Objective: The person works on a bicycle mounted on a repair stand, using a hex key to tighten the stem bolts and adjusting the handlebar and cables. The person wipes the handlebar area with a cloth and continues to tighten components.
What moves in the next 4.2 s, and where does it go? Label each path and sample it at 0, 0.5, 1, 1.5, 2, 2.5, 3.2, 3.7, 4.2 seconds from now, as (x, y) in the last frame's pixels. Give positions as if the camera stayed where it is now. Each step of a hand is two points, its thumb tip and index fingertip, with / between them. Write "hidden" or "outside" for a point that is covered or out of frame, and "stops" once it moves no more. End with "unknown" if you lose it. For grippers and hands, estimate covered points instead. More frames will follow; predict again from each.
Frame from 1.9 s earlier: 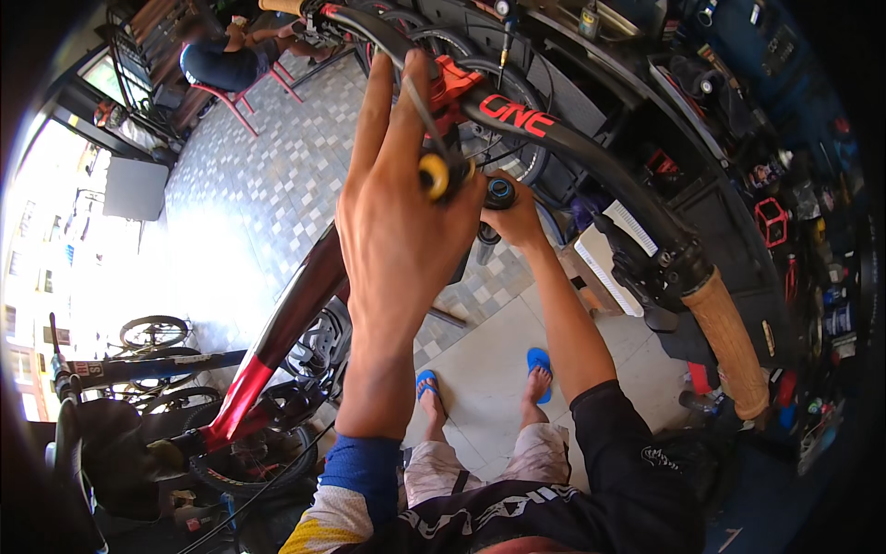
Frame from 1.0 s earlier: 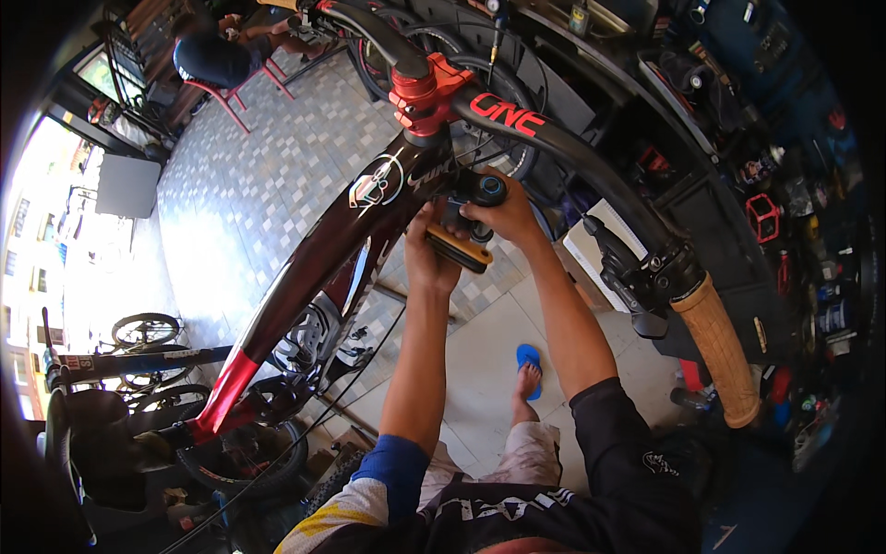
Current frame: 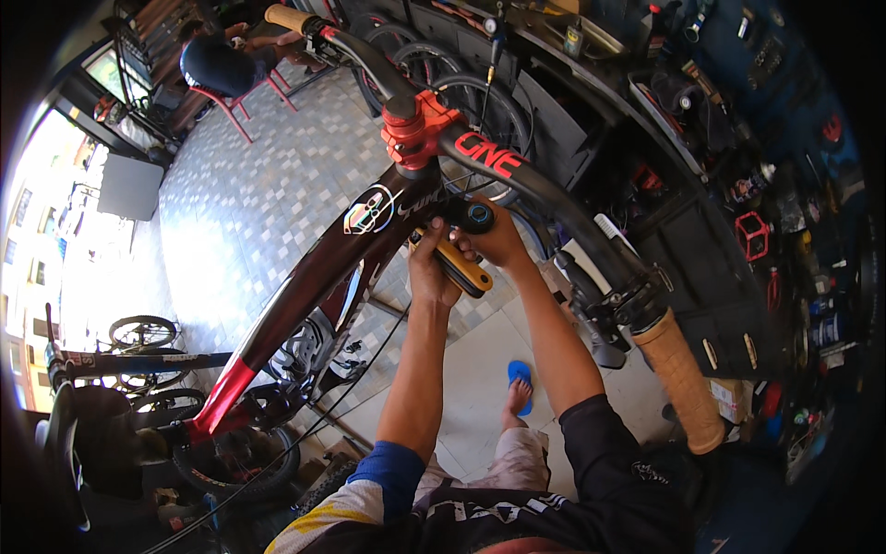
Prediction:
yellow folding hex key set: (461, 265) (476, 250) (488, 250) stops
long red and black steerer insert tool: hidden (404, 133) (419, 139) (435, 146) (453, 153) (458, 145) (454, 147) (452, 148) hidden
left hand: (435, 217)/(446, 212) (441, 217)/(439, 203) (456, 219)/(455, 202) stops
right hand: (451, 231)/(455, 210) (679, 143)/(666, 124) (411, 143)/(446, 109) (436, 146)/(431, 127) (413, 155)/(412, 105) (410, 131)/(413, 107) (433, 142)/(430, 126) (423, 139)/(418, 104) (434, 163)/(433, 122)

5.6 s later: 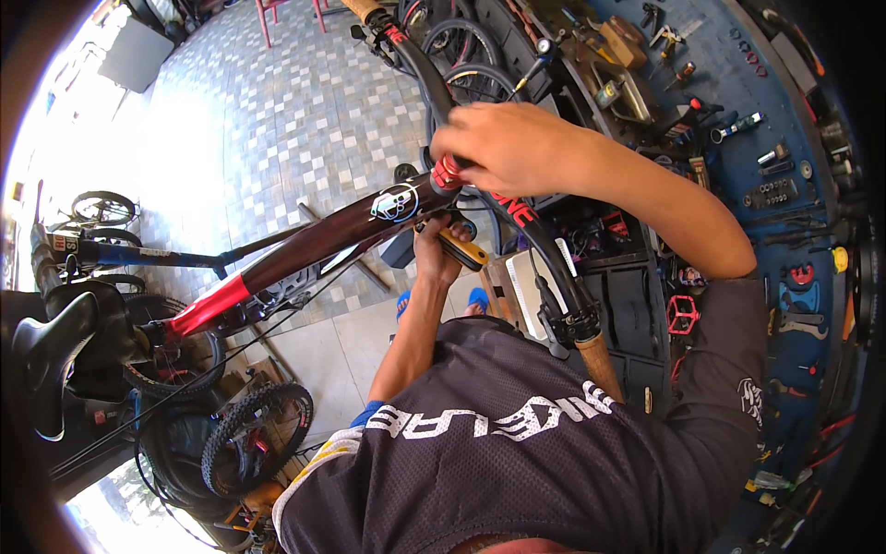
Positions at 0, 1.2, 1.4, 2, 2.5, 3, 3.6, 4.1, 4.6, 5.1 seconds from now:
yellow folding hex key set: (462, 249) (461, 259) (462, 254) (462, 254) (458, 256) (446, 253) (424, 251) (413, 250) (428, 257) (456, 260)
long red and black steerer insert tool: hidden (456, 164) (455, 165) (465, 142) (532, 91) (732, 181) (719, 291) (671, 278) hidden hidden
left hand: (444, 218)/(444, 200) (444, 226)/(443, 216) (444, 224)/(443, 214) (446, 222)/(443, 215) (444, 223)/(445, 202) (426, 221)/(425, 219) (419, 221)/(435, 200) (407, 224)/(424, 199) (413, 226)/(422, 213) (436, 230)/(440, 207)
right hand: (473, 175)/(449, 153) (467, 179)/(460, 164) (474, 181)/(452, 162) (455, 149)/(472, 118) (563, 39)/(586, 42) (777, 171)/(773, 186) (743, 302)/(733, 307) (665, 272)/(676, 275) (693, 252)/(710, 247) (594, 158)/(590, 128)

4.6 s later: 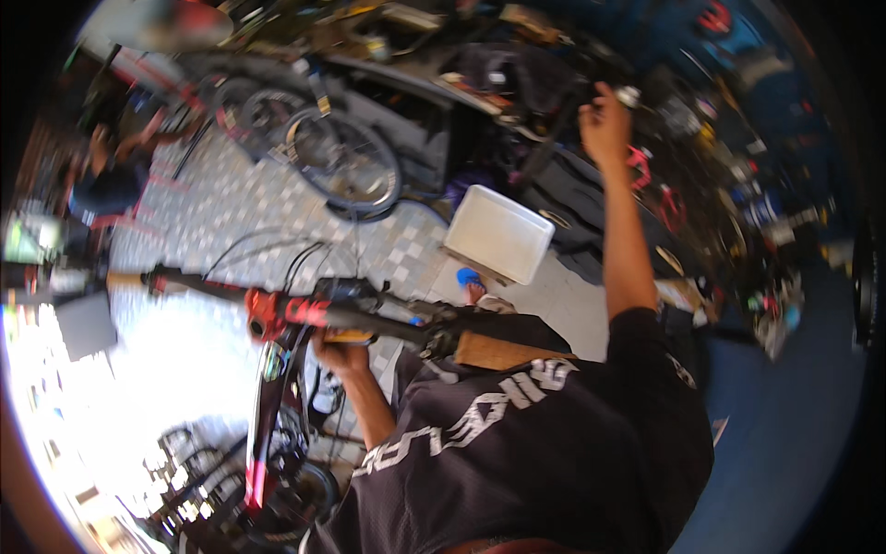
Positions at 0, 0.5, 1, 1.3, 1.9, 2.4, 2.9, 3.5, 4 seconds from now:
yellow folding hex key set: (349, 337) (365, 324) (371, 323) (374, 321) (375, 321) (373, 319) (381, 316) (392, 324) (403, 354)
black handlebar with red stem: (271, 305) (271, 305) (281, 285) (278, 290) (279, 289) (279, 288) (282, 269) (361, 221) (384, 206)
black suspension fork: (336, 295) (333, 307) (339, 310) (344, 308) (347, 307) (344, 306) (353, 303) (365, 306) (374, 337)
left hand: (317, 328)/(318, 310) (332, 318)/(322, 297) (339, 313)/(337, 309) (343, 312)/(338, 306) (345, 312)/(342, 304) (341, 305)/(338, 293) (352, 301)/(352, 292) (369, 308)/(371, 298) (382, 339)/(382, 328)
right hand: (581, 105)/(594, 83) (296, 237)/(264, 224) (304, 309)/(254, 262) (297, 313)/(245, 268) (298, 310)/(245, 269) (298, 309)/(245, 269) (304, 293)/(248, 244) (375, 239)/(348, 200) (387, 206)/(380, 210)

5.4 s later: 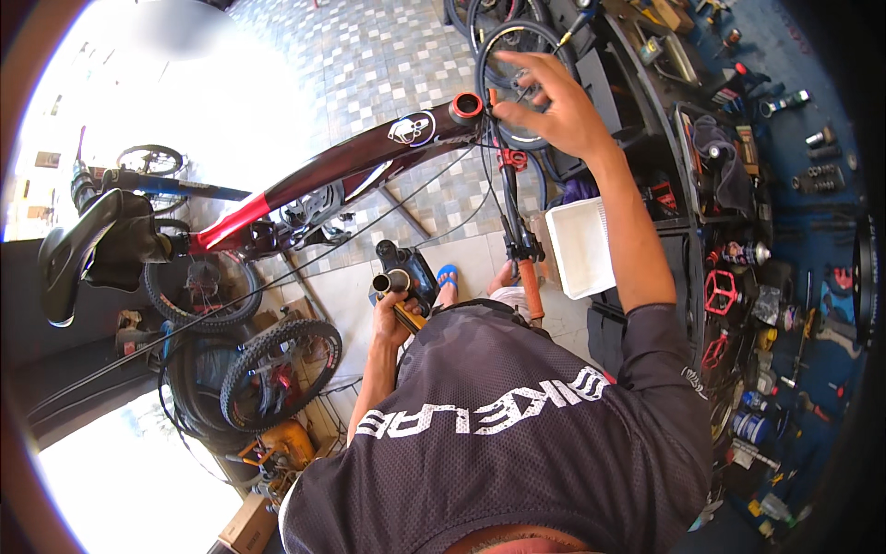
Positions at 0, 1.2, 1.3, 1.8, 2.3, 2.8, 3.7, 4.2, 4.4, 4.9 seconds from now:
yellow folding hex key set: (408, 317) (396, 306) (395, 306) (395, 312) (403, 309) (427, 316) (437, 320) (420, 325) (413, 323) (404, 315)
black suspension fork: (396, 281) (387, 269) (387, 271) (393, 273) (398, 275) (422, 285) (430, 292) (402, 290) (396, 286) (391, 282)
red and black headset cover ring: (468, 105) (502, 38) (544, 46) (602, 178) (684, 329) (705, 399) hidden hidden hidden hidden
left hand: (403, 292)/(408, 279) (391, 279)/(403, 269) (391, 280)/(403, 270) (395, 285)/(403, 273) (398, 281)/(411, 275) (427, 293)/(436, 274) (429, 298)/(438, 288) (409, 299)/(412, 286) (401, 297)/(403, 284) (395, 292)/(402, 279)
right hand: (502, 110)/(502, 61) (521, 39)/(498, 25) (569, 46)/(534, 33) (631, 176)/(597, 155) (700, 330)/(691, 315) (712, 400)/(710, 397) (743, 408)/(743, 401) (643, 226)/(645, 202) (522, 142)/(521, 122) (475, 126)/(482, 114)

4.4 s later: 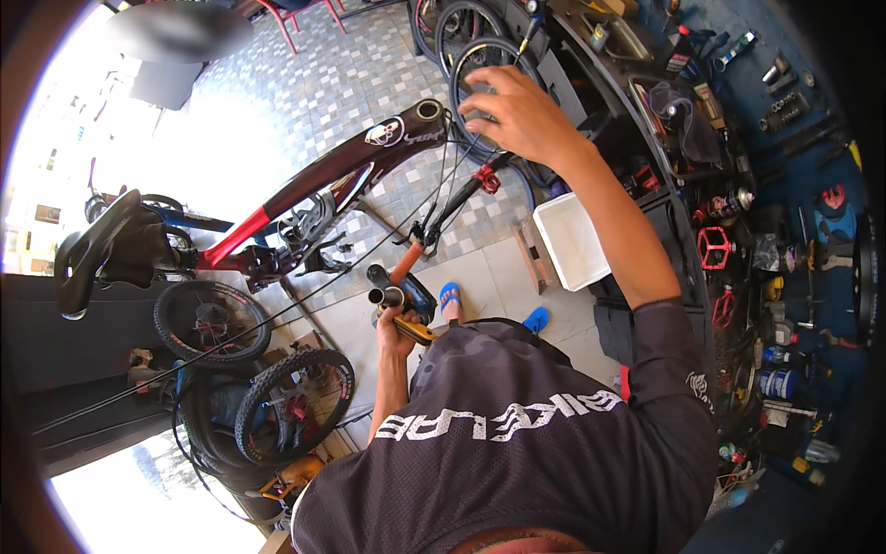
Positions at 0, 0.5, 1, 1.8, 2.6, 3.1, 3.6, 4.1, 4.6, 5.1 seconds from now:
yellow folding hex key set: (414, 330) (405, 324) (399, 321) (413, 332) (430, 323) (425, 324) (416, 341) (392, 335) (383, 328) (387, 330)
black suspension fork: (393, 296) (388, 293) (383, 288) (404, 300) (420, 297) (412, 300) (401, 308) (380, 301) stops
metal headset bearing ring: (429, 109) (433, 111) (444, 93) (667, 191) (728, 380) hidden hidden hidden hidden hidden
metal headset bearing ring: hidden hidden hidden hidden hidden hidden hidden hidden (433, 157) (467, 193)
left hand: (399, 306)/(400, 294) (393, 302)/(399, 290) (389, 296)/(392, 284) (406, 308)/(409, 291) (424, 300)/(434, 287) (417, 306)/(426, 290) (402, 318)/(404, 302) (382, 313)/(390, 300) stops
right hand: (474, 126)/(470, 111) (437, 127)/(441, 116) (462, 94)/(456, 95) (680, 201)/(666, 193) (726, 377)/(728, 377) (715, 389)/(724, 385) (517, 213)/(506, 204) (450, 151)/(439, 146) (451, 149)/(439, 143) (486, 198)/(478, 195)

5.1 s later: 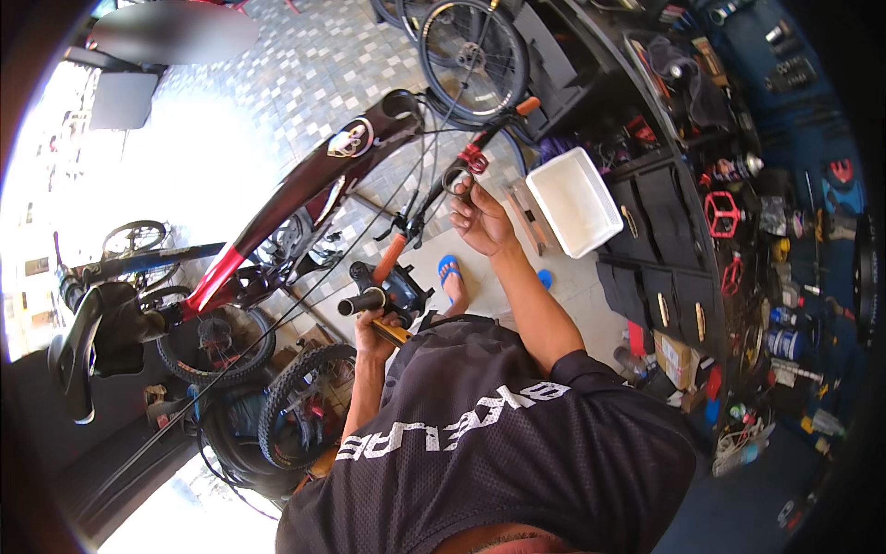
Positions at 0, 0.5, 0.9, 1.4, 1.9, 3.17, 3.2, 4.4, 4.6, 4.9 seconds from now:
yellow folding hex key set: (390, 331) (408, 332) (433, 320) (495, 346) (503, 358) (487, 382) (487, 381) (468, 345) (482, 344) (515, 340)
black suspension fork: (375, 298) (398, 300) (417, 291) (484, 309) (489, 316) (485, 334) (486, 331) (474, 305) (485, 308) (509, 304)
metal headset bearing ring: (457, 181) (613, 222) (725, 333) hidden hidden hidden hidden hidden hidden hidden
left hand: (379, 309)/(385, 292) (398, 309)/(403, 294) (421, 297)/(431, 280) (484, 324)/(488, 298) (492, 333)/(494, 317) (473, 353)/(476, 344) (473, 353)/(476, 345) (468, 319)/(476, 297) (482, 320)/(484, 296) (505, 320)/(509, 297)
right hand: (479, 185)/(469, 182) (625, 239)/(615, 231) (725, 333)/(726, 327) (674, 290)/(680, 277) (495, 275)/(482, 295) (484, 315)/(476, 307) (485, 312)/(479, 305) (725, 357)/(730, 355) (726, 336)/(731, 334) (559, 328)/(557, 302)

